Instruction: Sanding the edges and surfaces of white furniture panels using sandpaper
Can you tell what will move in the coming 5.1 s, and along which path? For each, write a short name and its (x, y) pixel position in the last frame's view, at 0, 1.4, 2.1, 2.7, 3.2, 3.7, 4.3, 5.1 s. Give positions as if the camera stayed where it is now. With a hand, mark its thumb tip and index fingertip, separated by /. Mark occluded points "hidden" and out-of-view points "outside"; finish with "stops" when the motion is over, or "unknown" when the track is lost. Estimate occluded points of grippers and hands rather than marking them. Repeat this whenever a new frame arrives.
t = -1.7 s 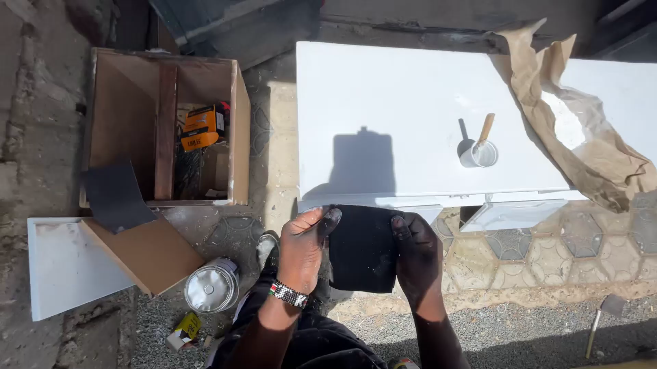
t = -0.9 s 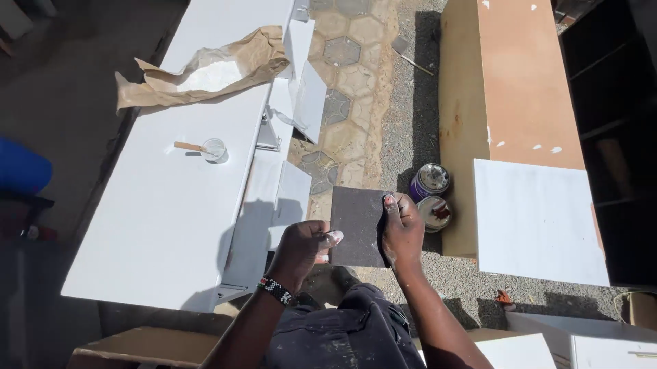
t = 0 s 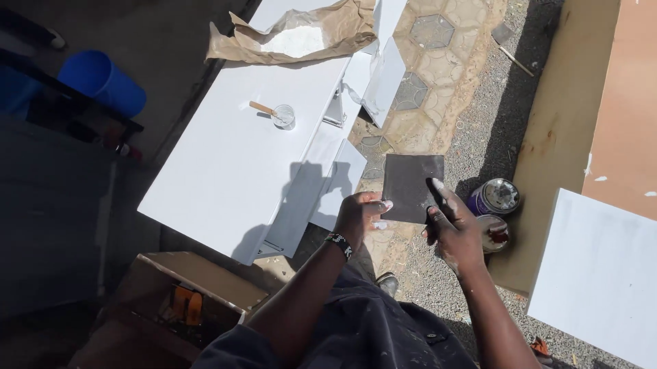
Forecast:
dark folded sandpaper sheet: (413, 188) (326, 223) (342, 229) (370, 206) (365, 210) (409, 230) (465, 274) (596, 270)
white panel with recessed grip: (340, 184) (340, 184) (340, 184) (357, 173) (367, 175) (416, 184) (530, 259) outside
small plastic cup with wooden stick: (283, 117) (298, 233) (278, 228) stops
left hand: (389, 203)/(381, 198) (302, 241)/(306, 242) (317, 239)/(315, 239) (324, 204)/(309, 194) (331, 212)/(324, 209) (364, 214)/(356, 219) (435, 241)/(425, 230) (482, 267)/(482, 253)
right hand: (434, 208)/(438, 182) (333, 239)/(328, 231) (344, 242)/(345, 232) (369, 216)/(370, 211) (360, 214)/(363, 214) (393, 237)/(399, 234) (431, 287)/(443, 279) (588, 290)/(590, 292)

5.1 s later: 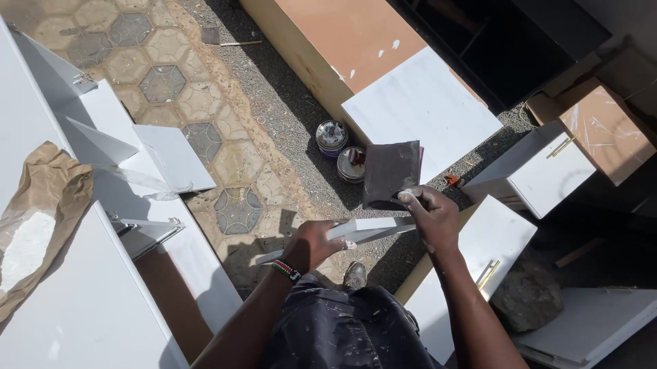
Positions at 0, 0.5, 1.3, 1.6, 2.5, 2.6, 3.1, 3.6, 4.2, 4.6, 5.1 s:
dark folded sandpaper sheet: (392, 174) (362, 190) (320, 327) outside outside outside (394, 340) (389, 331) outside outside outside
white panel with recessed grip: (349, 235) (331, 155) (321, 334) (317, 357) outside outside (362, 356) (365, 350) outside outside outside
left hand: (347, 250)/(341, 235) (309, 191)/(308, 188) (303, 286)/(316, 281) (299, 298)/(311, 296) (317, 351)/(317, 333) (317, 349)/(318, 333) (337, 336)/(333, 326) (352, 318)/(345, 312) (345, 361)/(347, 347) outside outside
right hand: (401, 193)/(406, 189) (367, 213)/(375, 198) (290, 336)/(321, 314) outside outside outside (390, 350)/(397, 331) (387, 337)/(391, 323) outside/(387, 363) outside outside

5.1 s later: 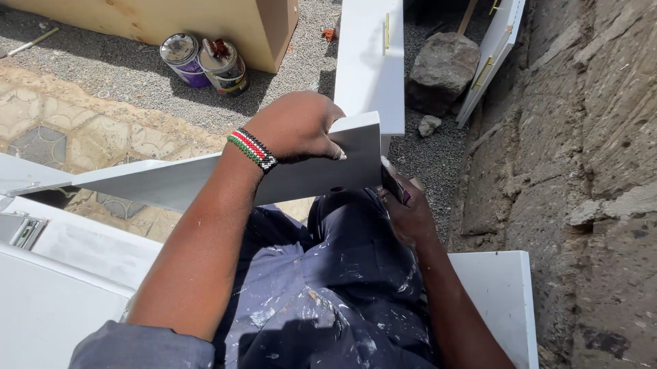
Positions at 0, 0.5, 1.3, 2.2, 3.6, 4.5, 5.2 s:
dark folded sandpaper sheet: (394, 184) (355, 175) (337, 194) (333, 193) (361, 192) (387, 196) (385, 196)
white panel with recessed grip: (282, 176) (294, 184) (290, 190) (292, 186) (290, 190) (275, 202) (276, 203)
left hand: (339, 151)/(327, 133) (322, 169)/(295, 151) (305, 190)/(284, 171) (312, 179)/(306, 175) (313, 174)/(290, 164) (351, 191)/(357, 174) (353, 196)/(358, 178)
right hand: (385, 189)/(389, 166) (353, 195)/(355, 154) (335, 218)/(325, 182) (329, 224)/(317, 173) (365, 225)/(351, 221) (381, 204)/(384, 183) (386, 205)/(381, 192)

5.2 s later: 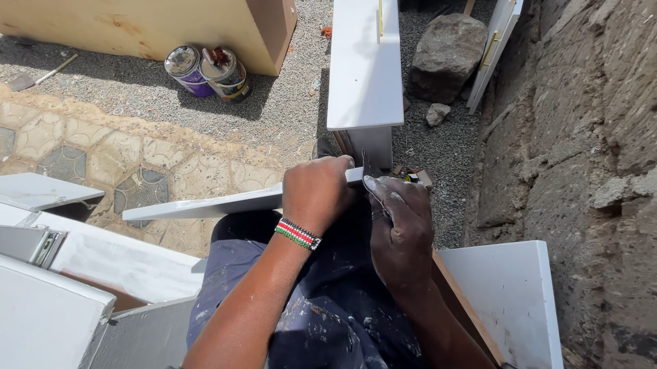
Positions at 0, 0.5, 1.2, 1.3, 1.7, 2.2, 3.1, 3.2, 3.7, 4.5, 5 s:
dark folded sandpaper sheet: (371, 184) (371, 181) (377, 192) (369, 194) (359, 176) (368, 188) (353, 166) (362, 181) (344, 163) (360, 166) (370, 167)
white panel with recessed grip: (262, 201) (260, 202) (260, 197) (260, 196) (258, 186) (265, 186) (248, 192) (248, 193) (240, 196) (242, 190) (247, 188)
left hand: (344, 188)/(348, 169) (343, 187)/(346, 164) (344, 172)/(331, 164) (346, 174)/(328, 163) (334, 173)/(330, 133) (339, 174)/(328, 136) (322, 168)/(316, 132) (322, 170)/(314, 129) (322, 169)/(310, 122) (364, 158)/(367, 138) (333, 152)/(318, 146)
right hand: (373, 195)/(365, 181) (375, 192)/(367, 179) (376, 195)/(373, 183) (366, 199)/(364, 181) (363, 198)/(358, 183) (372, 202)/(368, 191) (356, 188)/(348, 169) (367, 194)/(359, 178) (349, 183)/(340, 160) (356, 178)/(365, 190) (383, 147)/(380, 148)

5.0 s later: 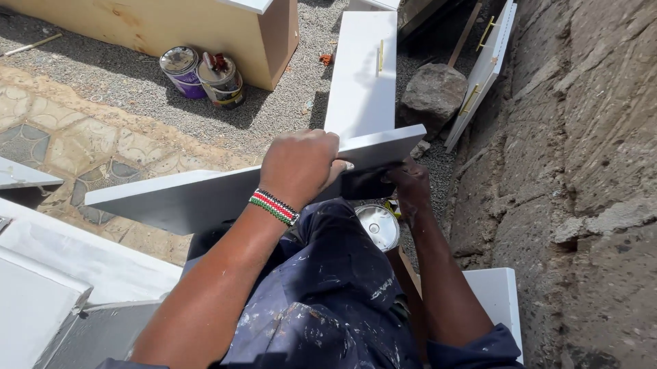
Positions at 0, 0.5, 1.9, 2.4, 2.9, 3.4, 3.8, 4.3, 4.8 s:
dark folded sandpaper sheet: (368, 183) (443, 144) (457, 167) (458, 194) (435, 198) (465, 194) (463, 181) (464, 177) (448, 169)
white panel with recessed grip: (251, 187) (273, 239) (295, 254) (292, 259) (292, 259) (289, 260) (290, 252) (285, 253) (283, 254)
left hand: (339, 164)/(326, 155) (356, 193)/(355, 200) (375, 210)/(376, 218) (377, 214)/(373, 215) (377, 216)/(377, 217) (375, 211)/(376, 211) (372, 200)/(378, 204) (372, 200)/(375, 207) (363, 212)/(366, 209)
right hand: (382, 166)/(379, 167) (453, 165)/(450, 143) (470, 182)/(459, 168) (435, 199)/(424, 190) (410, 212)/(397, 204) (441, 201)/(427, 187) (445, 182)/(433, 174) (438, 178)/(430, 172) (457, 180)/(448, 170)

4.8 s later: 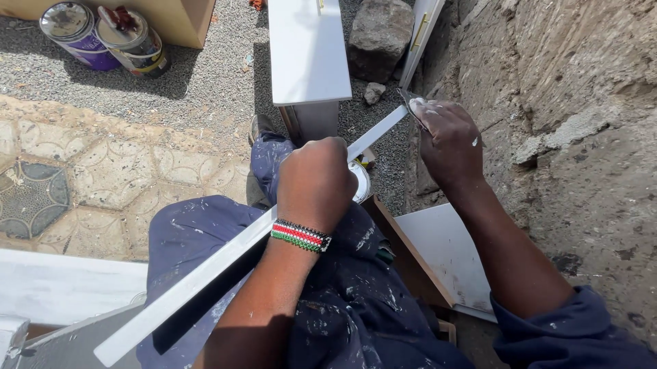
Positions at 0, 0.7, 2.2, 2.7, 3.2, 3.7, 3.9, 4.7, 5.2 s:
dark folded sandpaper sheet: (414, 110) (400, 145) (358, 102) (288, 152) (303, 173) (323, 161) (333, 175) (73, 278) (27, 155)
white panel with recessed grip: (257, 234) (259, 236) (243, 239) (251, 204) (266, 208) (256, 212) (254, 211) outside outside
left hand: (335, 172)/(337, 168) (335, 168)/(337, 170) (172, 250)/(155, 225) (230, 220)/(213, 196) (290, 200)/(282, 188) (295, 205)/(283, 188) (293, 206)/(278, 197) outside (8, 239)/outside
right hand: (424, 120)/(414, 111) (381, 163)/(363, 156) (342, 125)/(325, 111) (285, 203)/(258, 158) (317, 190)/(295, 182) (336, 156)/(327, 140) (347, 157)/(345, 159) outside outside

